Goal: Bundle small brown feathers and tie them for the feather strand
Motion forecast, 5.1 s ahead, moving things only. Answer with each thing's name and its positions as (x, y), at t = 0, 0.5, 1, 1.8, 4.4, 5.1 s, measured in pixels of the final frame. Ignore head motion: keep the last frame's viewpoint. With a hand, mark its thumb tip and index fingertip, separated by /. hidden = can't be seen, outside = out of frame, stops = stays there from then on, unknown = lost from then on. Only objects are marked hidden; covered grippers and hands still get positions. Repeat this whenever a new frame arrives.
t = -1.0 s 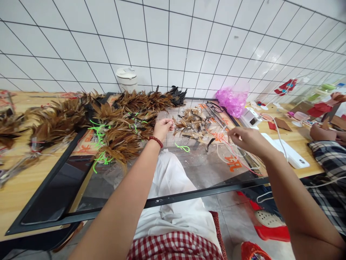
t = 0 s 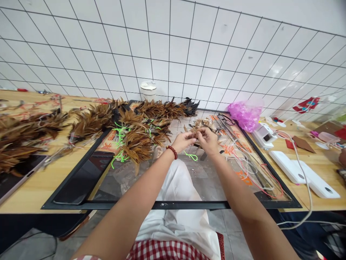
left hand: (198, 140)/(197, 135) (191, 134)/(190, 132) (190, 134)/(190, 134) (191, 136)/(190, 135) unknown

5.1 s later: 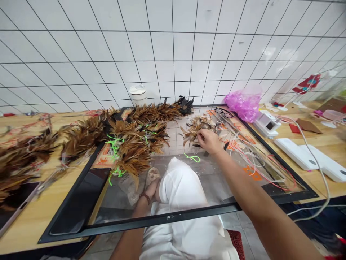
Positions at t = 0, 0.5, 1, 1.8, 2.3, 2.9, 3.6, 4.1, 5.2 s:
small bunch of brown feathers: (192, 135) (191, 135) (186, 135) (187, 137) (186, 140) (183, 137) (185, 136) stops
right hand: (199, 135)/(197, 135) (197, 136)/(195, 136) (196, 137)/(194, 137) (194, 139)/(192, 138) (193, 138)/(191, 139) (193, 133)/(195, 135) (189, 137)/(189, 139) (187, 139)/(189, 141) (196, 136)/(198, 138)

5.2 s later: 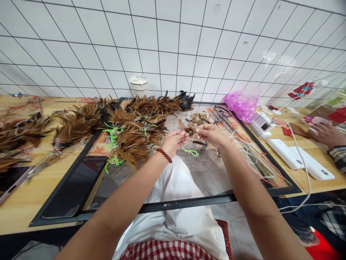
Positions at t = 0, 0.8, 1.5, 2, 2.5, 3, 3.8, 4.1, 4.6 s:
left hand: (185, 133)/(185, 134) (185, 134)/(184, 136) (188, 135)/(187, 135) (190, 137)/(189, 137) (186, 134)/(186, 135) (189, 135)/(187, 136) (190, 136)/(188, 138) (193, 138)/(191, 140) (192, 140)/(192, 142)
right hand: (196, 130)/(197, 133) (194, 136)/(188, 129) (187, 132)/(189, 134) (188, 131)/(189, 133) (205, 142)/(205, 143) (191, 130)/(193, 130) (189, 131)/(189, 134) (190, 137)/(190, 137) (187, 136)/(190, 137)

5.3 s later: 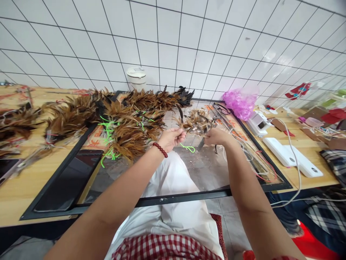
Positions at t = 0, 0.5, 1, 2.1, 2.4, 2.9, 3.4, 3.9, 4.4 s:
small bunch of brown feathers: (182, 121) (188, 124) (181, 122) (184, 125) (177, 122) (181, 128) (184, 131) (171, 121) (175, 121)
left hand: (183, 130)/(183, 131) (191, 134)/(190, 135) (185, 129)/(185, 130) (189, 134)/(188, 134) (182, 128)/(182, 129) (182, 132)/(183, 133) (184, 136)/(184, 141) (178, 127)/(179, 130) (182, 128)/(182, 131)
right hand: (207, 141)/(208, 142) (194, 121)/(195, 125) (191, 123)/(192, 126) (188, 128)/(189, 130) (189, 136)/(189, 136) (186, 135)/(185, 135) (189, 131)/(188, 132) (219, 147)/(212, 145) (193, 129)/(191, 129)

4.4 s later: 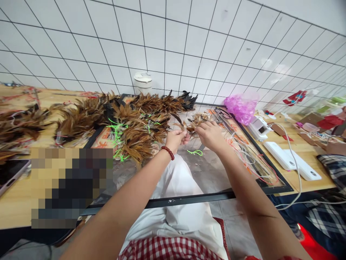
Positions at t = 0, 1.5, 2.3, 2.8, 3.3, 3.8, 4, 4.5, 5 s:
small bunch of brown feathers: (181, 125) (191, 128) (180, 124) (185, 126) (194, 128) (179, 123) (177, 123) stops
left hand: (188, 132)/(187, 134) (192, 135)/(190, 138) (183, 129)/(184, 132) (191, 132)/(190, 135) (194, 138)/(194, 140) (185, 128)/(185, 131) (183, 127)/(182, 130) (183, 128)/(183, 131) (183, 125)/(182, 129)
right hand: (198, 132)/(196, 133) (196, 133)/(196, 130) (202, 136)/(199, 136) (198, 131)/(200, 131) (201, 130)/(201, 129) (210, 136)/(204, 135) (212, 135)/(207, 133) (192, 131)/(191, 132) (208, 129)/(207, 129)

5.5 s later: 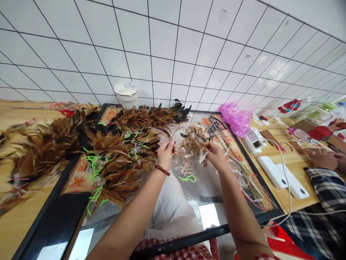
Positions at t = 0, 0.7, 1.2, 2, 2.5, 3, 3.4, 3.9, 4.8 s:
small bunch of brown feathers: (170, 135) (171, 135) (170, 134) (179, 138) stops
left hand: (175, 140)/(175, 142) (177, 140)/(176, 142) (174, 139)/(174, 142) (183, 144)/(182, 147) stops
right hand: (201, 148)/(201, 148) (198, 149)/(198, 148) (180, 165)/(179, 164) (184, 137)/(186, 138) (184, 137)/(186, 138) (184, 141)/(183, 141) (189, 139)/(186, 134) (192, 138)/(188, 138) (180, 143)/(181, 143)

